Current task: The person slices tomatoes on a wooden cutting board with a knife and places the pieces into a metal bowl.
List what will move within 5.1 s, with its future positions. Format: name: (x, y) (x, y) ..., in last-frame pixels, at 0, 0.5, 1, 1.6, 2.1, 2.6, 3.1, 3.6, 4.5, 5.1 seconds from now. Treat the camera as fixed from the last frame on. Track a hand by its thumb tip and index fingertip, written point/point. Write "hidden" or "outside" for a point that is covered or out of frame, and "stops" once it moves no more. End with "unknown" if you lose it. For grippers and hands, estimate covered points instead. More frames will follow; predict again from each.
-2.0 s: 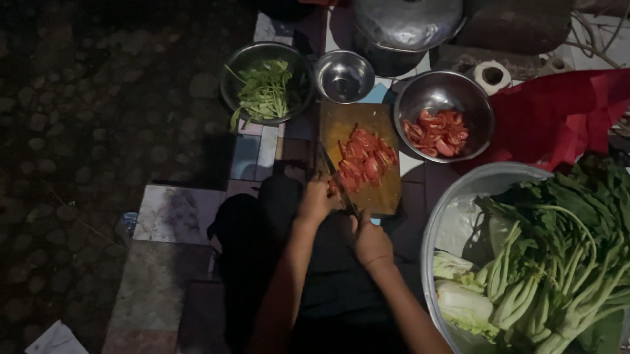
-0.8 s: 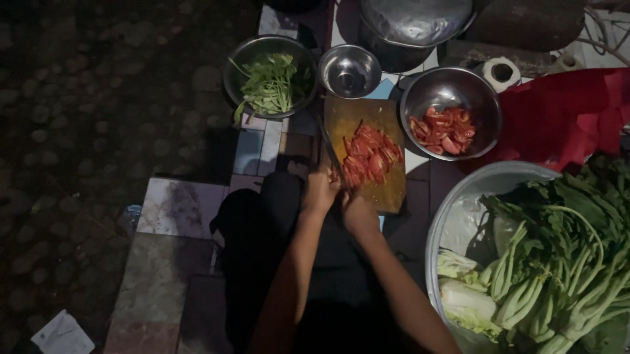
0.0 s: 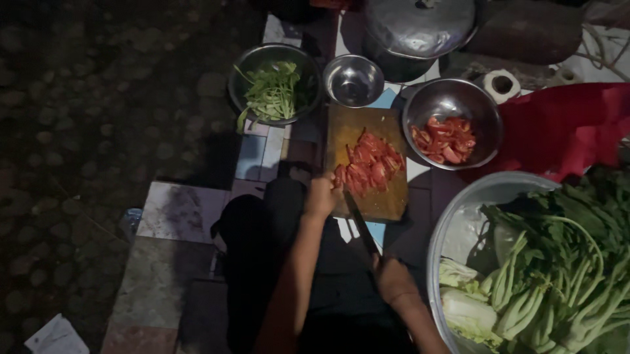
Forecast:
kitchen knife with black handle: (361, 226) (344, 177) (369, 219) (404, 210) (389, 205) (388, 191) (400, 183) stops
pile of tomato slices: (370, 163) (370, 163) (370, 163) (370, 163) (370, 163) (370, 163) (360, 157) (356, 154) (351, 150) (445, 142)
left hand: (340, 184)/(334, 181) (340, 182)/(334, 179) (341, 180)/(332, 162) (339, 179)/(332, 169) (337, 175)/(328, 149) (332, 175)/(336, 162) (334, 175)/(331, 163) (343, 175)/(341, 164) (325, 159)/(326, 155) (359, 185)/(349, 164)
right hand: (374, 254)/(381, 262) (356, 211)/(361, 211) (382, 248)/(388, 257) (402, 237)/(402, 241) (391, 223)/(387, 226) (373, 205)/(397, 197) (351, 185)/(361, 148) (358, 167)/(362, 159) (343, 157)/(348, 139) (435, 131)/(431, 125)

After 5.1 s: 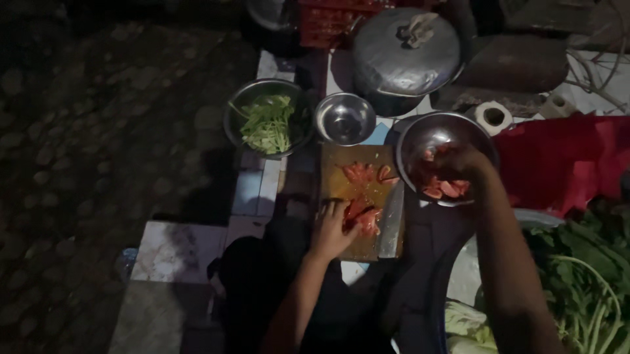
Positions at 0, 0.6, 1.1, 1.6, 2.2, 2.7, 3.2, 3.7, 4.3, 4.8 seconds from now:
left hand: (359, 222)/(347, 200) (355, 202)/(344, 183) (339, 185)/(344, 173) (337, 182)/(345, 172) (391, 155)/(393, 153) (411, 165)/(418, 154) (372, 190)/(375, 180) (411, 173)/(413, 158) (362, 187)/(355, 182) (343, 217)/(344, 209)
right hand: (435, 163)/(431, 156) (433, 160)/(431, 156) (351, 189)/(368, 169) (351, 179)/(349, 163) (391, 170)/(394, 160) (445, 165)/(447, 160) (381, 185)/(382, 173) (413, 172)/(413, 163) (390, 215)/(385, 201) (350, 230)/(356, 197)

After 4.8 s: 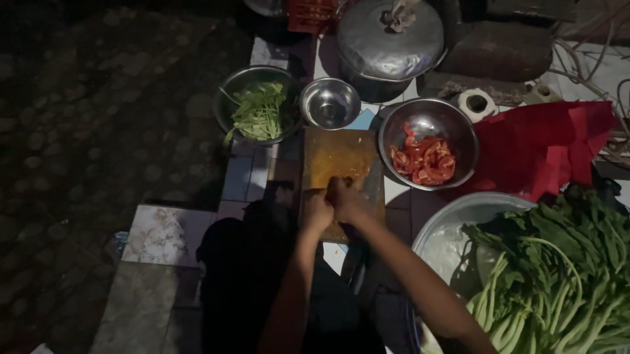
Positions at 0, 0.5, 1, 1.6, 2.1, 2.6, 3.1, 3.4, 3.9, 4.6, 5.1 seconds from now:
kitchen knife with black handle: (370, 202) (370, 202) (370, 202) (370, 202) (370, 202) (370, 202) (366, 221) (370, 224) (353, 238) (333, 226) (366, 204)
left hand: (327, 203)/(329, 195) (323, 199)/(326, 202) (378, 159)/(375, 171) (368, 147)/(368, 142) (327, 219)/(324, 203) (326, 215)/(326, 197) (327, 226)/(325, 202) (326, 228)/(322, 196) (330, 217)/(331, 193) (338, 195)/(338, 195) (328, 178)/(331, 171)
right hand: (332, 216)/(339, 183) (323, 204)/(317, 196) (367, 176)/(370, 161) (420, 157)/(438, 137) (358, 182)/(359, 177) (335, 213)/(337, 195) (362, 260)/(382, 253) (373, 256)/(376, 266) (366, 266)/(376, 265) (349, 255)/(352, 256) (375, 227)/(368, 234)

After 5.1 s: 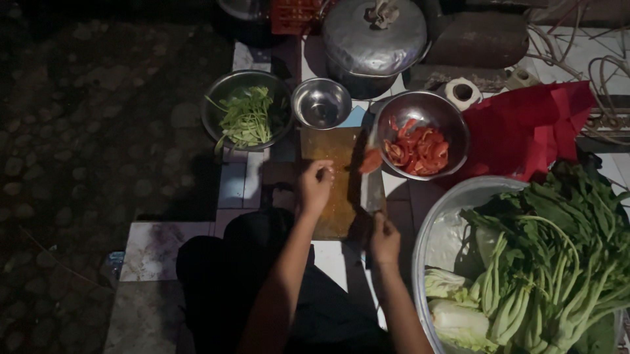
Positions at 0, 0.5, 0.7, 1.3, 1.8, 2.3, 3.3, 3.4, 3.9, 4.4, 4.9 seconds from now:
kitchen knife with black handle: (372, 192) (411, 160) (413, 159) (367, 184) (364, 193) (370, 208) (355, 220) (347, 219) (337, 211) (332, 212) (399, 179)
left hand: (329, 172)/(331, 165) (321, 190)/(323, 186) (320, 191)/(323, 186) (322, 204)/(316, 187) (327, 211)/(314, 188) (324, 208)/(313, 186) (322, 186)/(323, 161) (321, 187)/(325, 164) (322, 178)/(325, 179) (328, 166)/(331, 163) (313, 170)/(319, 162)
right hand: (379, 215)/(372, 223) (408, 174)/(400, 172) (408, 180)/(401, 171) (379, 209)/(386, 212) (379, 219)/(382, 214) (386, 237)/(391, 230) (364, 252)/(370, 246) (360, 256)/(363, 246) (349, 253)/(351, 232) (344, 242)/(347, 239) (400, 200)/(393, 200)

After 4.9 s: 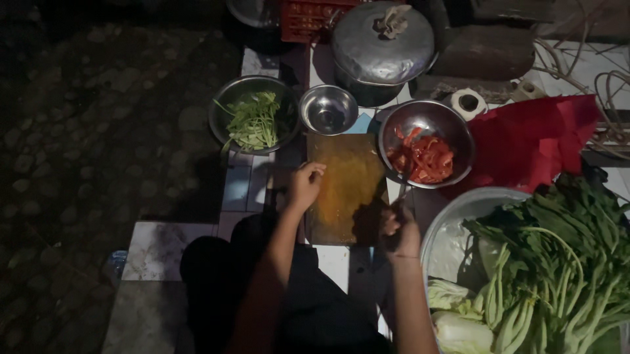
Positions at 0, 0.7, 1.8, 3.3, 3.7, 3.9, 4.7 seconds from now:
kitchen knife with black handle: (404, 185) (355, 187) (336, 217) (353, 192) (353, 214) stops
small empty steel bowl: (328, 110) (328, 110) (328, 110) (328, 110) (328, 110) (328, 110) (315, 137)
left hand: (319, 174)/(324, 167) (316, 198)/(305, 182) (319, 180)/(319, 178) (322, 198)/(319, 188) (323, 200)/(319, 185) (316, 183)/(313, 172) (284, 114)/(293, 121)
right hand: (404, 207)/(397, 206) (364, 215)/(371, 203) (352, 246)/(353, 238) (364, 233)/(374, 214) (355, 161)/(362, 152) (368, 137)/(379, 143) (342, 164)/(351, 169)

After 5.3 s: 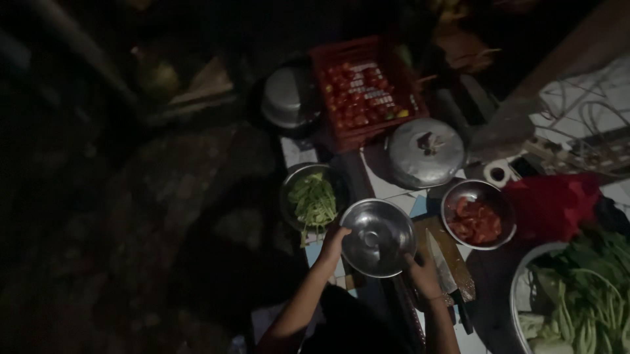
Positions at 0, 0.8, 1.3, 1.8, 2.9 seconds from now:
small empty steel bowl: (377, 238) (366, 244) (351, 220) (334, 197) (292, 225)
left hand: (348, 229)/(349, 216) (340, 228)/(338, 215) (327, 208)/(325, 191) (310, 188)/(308, 170) (271, 223)/(273, 191)
right hand: (406, 255)/(410, 245) (391, 267)/(399, 258) (367, 234)/(378, 228) (350, 220)/(362, 212) (314, 244)/(322, 233)

